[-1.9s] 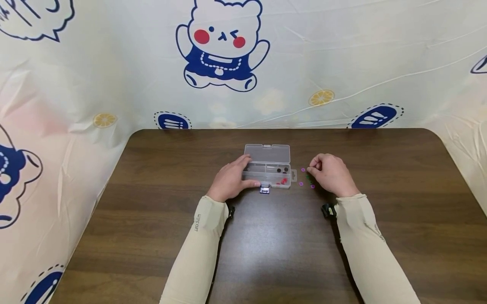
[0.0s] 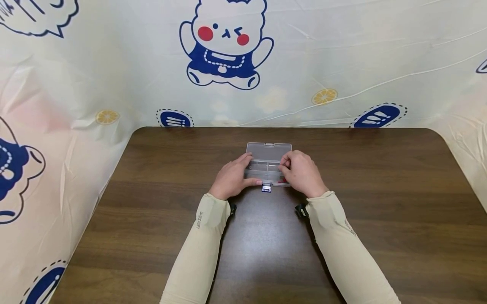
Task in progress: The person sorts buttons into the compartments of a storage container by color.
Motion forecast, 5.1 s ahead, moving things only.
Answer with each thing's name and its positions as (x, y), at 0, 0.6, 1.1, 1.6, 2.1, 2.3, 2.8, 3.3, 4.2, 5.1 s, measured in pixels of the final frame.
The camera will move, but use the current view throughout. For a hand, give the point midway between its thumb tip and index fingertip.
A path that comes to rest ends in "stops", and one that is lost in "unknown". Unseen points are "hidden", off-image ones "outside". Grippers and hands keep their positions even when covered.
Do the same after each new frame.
right hand: (274, 168) (264, 168) (260, 167) (259, 168) (262, 166) (263, 165) (272, 165) (280, 165) (296, 164) (302, 167)

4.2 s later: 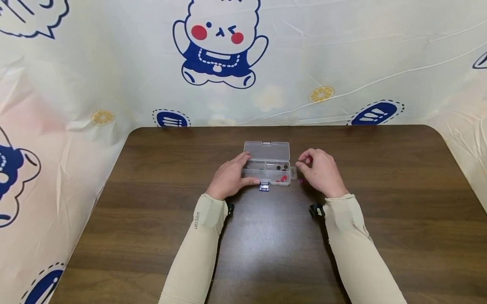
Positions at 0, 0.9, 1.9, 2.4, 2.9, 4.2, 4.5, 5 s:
right hand: (293, 162) (299, 166) (302, 171) stops

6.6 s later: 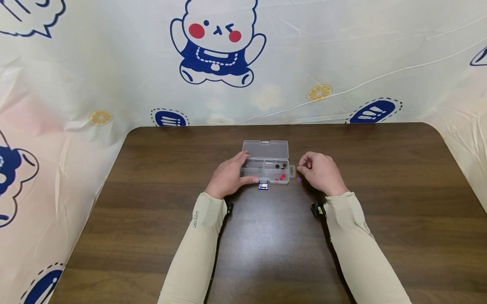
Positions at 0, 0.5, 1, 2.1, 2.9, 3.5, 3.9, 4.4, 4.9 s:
small green button: (298, 167) (291, 166) (282, 165) (268, 164) (261, 161) (259, 161) (261, 165) stops
right hand: (293, 167) (287, 166) (277, 167) (261, 164) (255, 162) (253, 162) (254, 161) (259, 160) (267, 159)

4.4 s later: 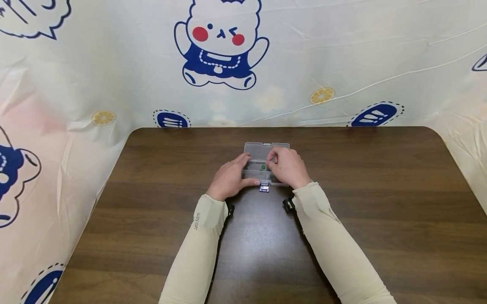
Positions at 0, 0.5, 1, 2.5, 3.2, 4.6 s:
right hand: (261, 162) (269, 162) (282, 162) (307, 172) (306, 178) (306, 182)

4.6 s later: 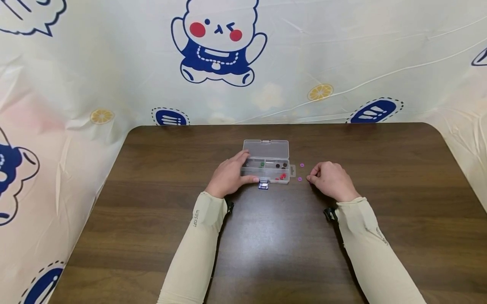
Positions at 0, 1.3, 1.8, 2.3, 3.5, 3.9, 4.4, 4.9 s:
small green button: (308, 177) (308, 177) (307, 176) (305, 174) (295, 168) (290, 166) (285, 166) (278, 164)
right hand: (304, 179) (304, 177) (303, 176) (302, 175) (290, 168) (286, 167) (279, 166) (272, 166)

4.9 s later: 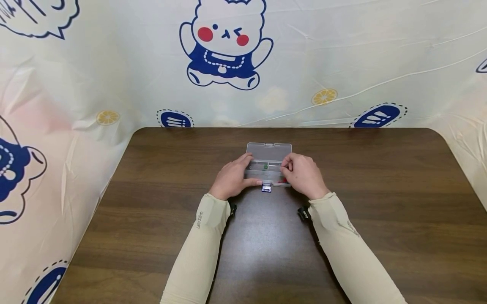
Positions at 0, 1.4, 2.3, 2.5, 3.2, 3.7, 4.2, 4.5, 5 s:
small green button: (282, 167) (264, 165) stops
right hand: (275, 168) (257, 166) (253, 166) (253, 165) (259, 163) (268, 164) (277, 164) (285, 167) (293, 171)

